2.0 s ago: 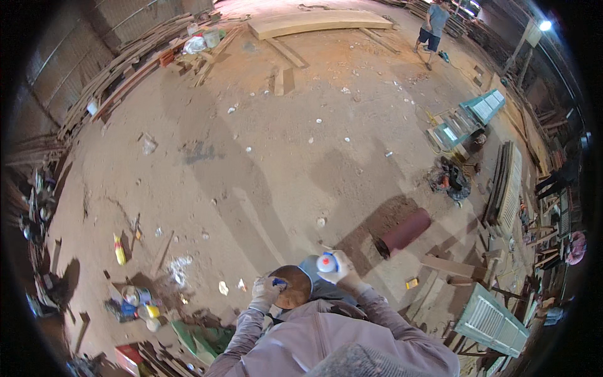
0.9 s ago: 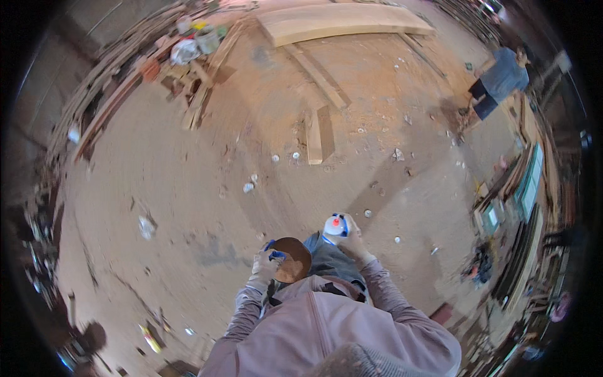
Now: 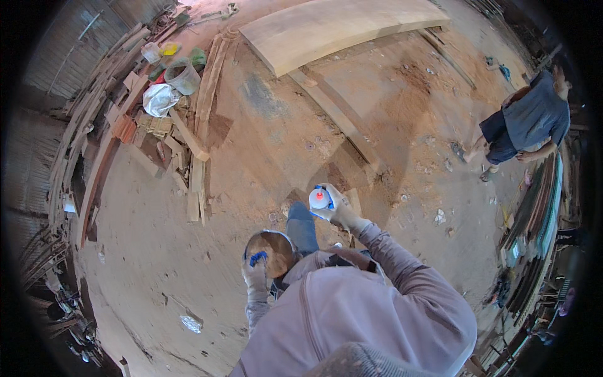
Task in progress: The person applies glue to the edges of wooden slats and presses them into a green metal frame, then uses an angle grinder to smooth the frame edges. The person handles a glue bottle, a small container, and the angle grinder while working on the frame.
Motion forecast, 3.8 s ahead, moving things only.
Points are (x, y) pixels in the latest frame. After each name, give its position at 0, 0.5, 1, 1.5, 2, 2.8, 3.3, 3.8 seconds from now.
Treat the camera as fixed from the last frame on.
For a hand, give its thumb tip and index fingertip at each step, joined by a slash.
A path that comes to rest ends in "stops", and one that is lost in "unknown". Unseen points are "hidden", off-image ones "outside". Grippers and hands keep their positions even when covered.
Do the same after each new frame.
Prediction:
white glue bottle with red cap: (319, 199) (292, 97) (254, 32) (239, 15) outside outside outside outside
round metal pot of sawdust: (269, 254) (229, 123) (209, 71) (202, 43) (206, 25) (219, 4) (211, 2) (211, 3)
left hand: (262, 257)/(259, 253) (222, 123)/(220, 122) (206, 70)/(206, 70) (197, 43)/(196, 43) (204, 24)/(203, 25) (215, 4)/(215, 5) (209, 1)/(209, 3) (209, 3)/(209, 4)
right hand: (312, 213)/(318, 189) (282, 102)/(293, 93) (250, 35)/(258, 29) (233, 18)/(243, 13) outside outside outside outside

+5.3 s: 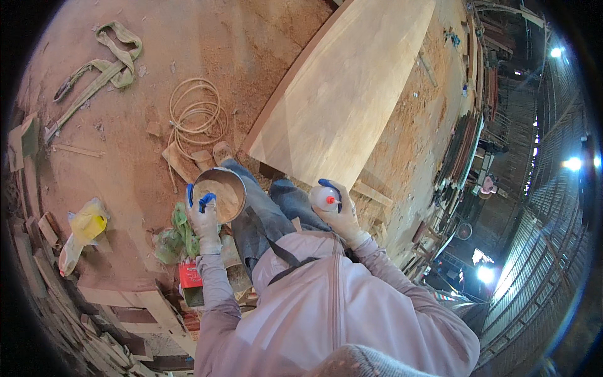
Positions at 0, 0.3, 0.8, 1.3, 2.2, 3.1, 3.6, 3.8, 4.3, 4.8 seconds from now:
white glue bottle with red cap: (325, 199) (323, 198) (322, 198) (330, 197) (341, 201) (341, 102) outside outside outside outside
round metal pot of sawdust: (219, 195) (214, 195) (213, 195) (220, 189) (229, 175) (221, 97) outside outside outside outside
left hand: (210, 197)/(204, 192) (206, 197)/(197, 189) (205, 197)/(194, 188) (213, 192)/(201, 182) (221, 177)/(217, 169) (211, 99)/(204, 89) outside outside unknown
right hand: (314, 207)/(326, 181) (312, 208)/(324, 182) (312, 209)/(325, 183) (320, 210)/(334, 182) (328, 212)/(346, 185) (331, 112)/(345, 87) outside outside unknown

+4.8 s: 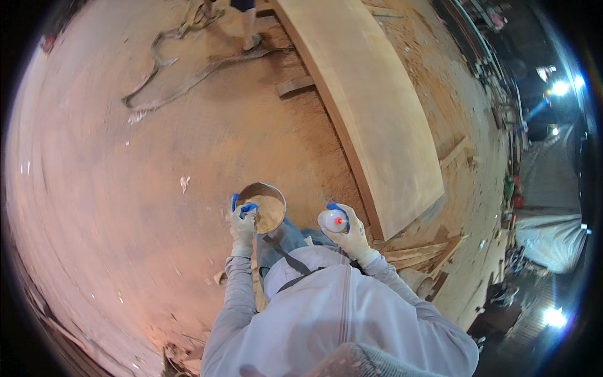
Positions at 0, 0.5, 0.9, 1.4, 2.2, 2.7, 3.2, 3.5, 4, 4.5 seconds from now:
white glue bottle with red cap: (333, 221) (382, 273) (400, 308) (425, 303) (461, 299) (486, 271) (499, 246) (500, 240) (512, 209) (520, 187)
round metal pot of sawdust: (261, 208) (331, 225) (377, 254) (415, 253) (462, 268) (476, 246) (491, 223) (493, 216) (499, 195) (509, 176)
left hand: (252, 208)/(250, 206) (327, 220)/(324, 216) (379, 250)/(377, 248) (418, 249)/(416, 247) (463, 265)/(461, 263) (477, 246)/(474, 242) (491, 221)/(490, 219) (494, 213)/(492, 211) (500, 194)/(497, 189) (511, 174)/(509, 169)
right hand: (325, 229)/(336, 205) (372, 274)/(389, 266) (395, 306)/(406, 304) (423, 301)/(429, 301) (460, 296)/(464, 295) (485, 270)/(488, 268) (497, 245)/(500, 244) (499, 239)/(501, 240) (511, 208)/(512, 207) (519, 186)/(520, 186)

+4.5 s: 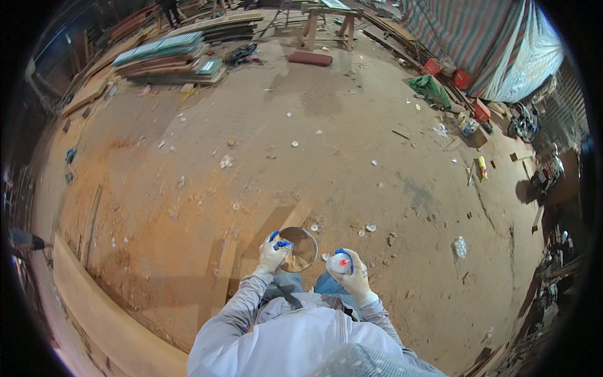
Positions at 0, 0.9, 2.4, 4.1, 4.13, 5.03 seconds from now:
white glue bottle with red cap: (340, 264) (404, 94) (374, 21) (372, 2) stops
round metal pot of sawdust: (294, 249) (362, 92) (346, 14) outside stops
left hand: (291, 245)/(279, 233) (360, 96)/(350, 95) (343, 18)/(338, 19) (346, 13)/(345, 14) (347, 13)/(345, 14) (346, 13)/(338, 16)
right hand: (331, 270)/(344, 251) (399, 94)/(403, 89) (371, 21)/(373, 21) (371, 3)/(371, 2) stops

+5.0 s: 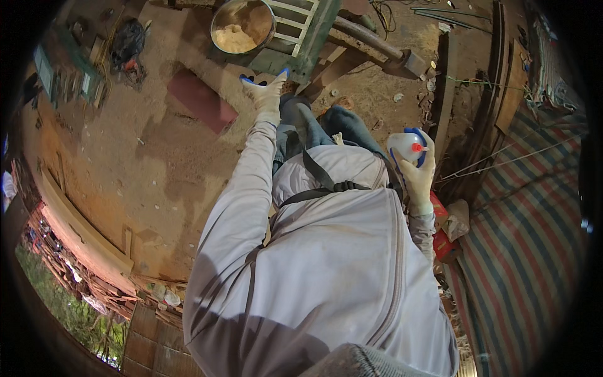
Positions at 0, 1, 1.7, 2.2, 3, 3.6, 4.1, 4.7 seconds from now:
white glue bottle with red cap: (406, 147) (402, 140) (396, 141) stops
left hand: (285, 73)/(242, 77) (292, 65)/(262, 60) (285, 65)/(252, 78) (288, 69)/(248, 76) (273, 73)/(233, 71) (259, 32)/(249, 27) (259, 57)/(245, 55) (302, 75)/(285, 75)
right hand: (394, 150)/(415, 129) (389, 144)/(410, 123) (385, 146)/(404, 123) stops

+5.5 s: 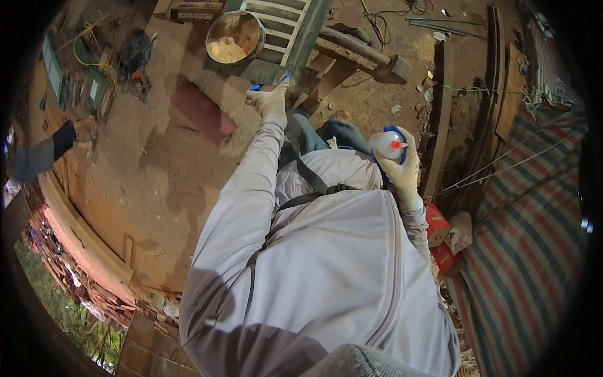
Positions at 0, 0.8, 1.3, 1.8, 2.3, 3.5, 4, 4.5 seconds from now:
white glue bottle with red cap: (387, 144) (384, 143) (382, 141) (382, 143) (380, 142) (336, 106) (340, 110) (349, 107)
left hand: (290, 78)/(254, 88) (288, 72)/(250, 89) (296, 86)/(247, 86) (286, 77)/(243, 89) (297, 81)/(255, 92) (298, 82)/(254, 88) (292, 86)/(264, 91) (250, 54)/(244, 49)
right hand: (376, 150)/(394, 128) (373, 149)/(390, 126) (371, 148)/(389, 125) (370, 150)/(387, 127) (370, 149)/(386, 126) (329, 117)/(338, 95) (331, 120)/(344, 101) (338, 119)/(352, 98)

